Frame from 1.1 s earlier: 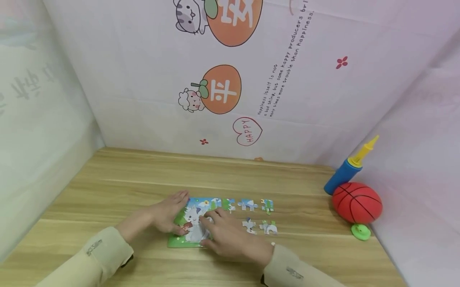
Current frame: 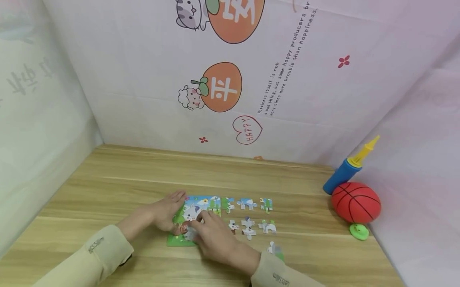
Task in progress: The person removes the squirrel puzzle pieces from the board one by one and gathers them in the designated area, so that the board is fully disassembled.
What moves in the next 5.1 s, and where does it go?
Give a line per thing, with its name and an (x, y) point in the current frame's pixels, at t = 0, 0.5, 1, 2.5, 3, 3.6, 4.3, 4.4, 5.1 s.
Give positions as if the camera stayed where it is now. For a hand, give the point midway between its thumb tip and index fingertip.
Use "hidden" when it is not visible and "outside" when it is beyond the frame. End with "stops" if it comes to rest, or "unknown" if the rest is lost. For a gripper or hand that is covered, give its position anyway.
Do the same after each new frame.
gray squirrel-body puzzle piece: (191, 234) (222, 243) (249, 258) stops
green and brown corner puzzle piece: (178, 237) (178, 237) (178, 237) (178, 237) (173, 234) (183, 233) (226, 253) stops
left hand: (188, 215) (189, 215) (189, 215) (181, 216) (176, 221) (176, 221) unknown
right hand: (196, 233) (227, 245) (251, 256) (203, 227) (178, 241) (193, 237) (226, 257) (225, 258) (226, 241)

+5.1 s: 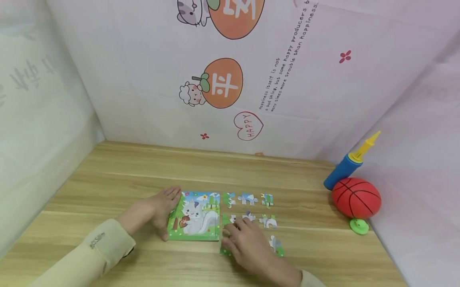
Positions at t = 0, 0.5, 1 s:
left hand: (179, 216) (198, 195) (206, 208)
right hand: (227, 235) (225, 201) (224, 212)

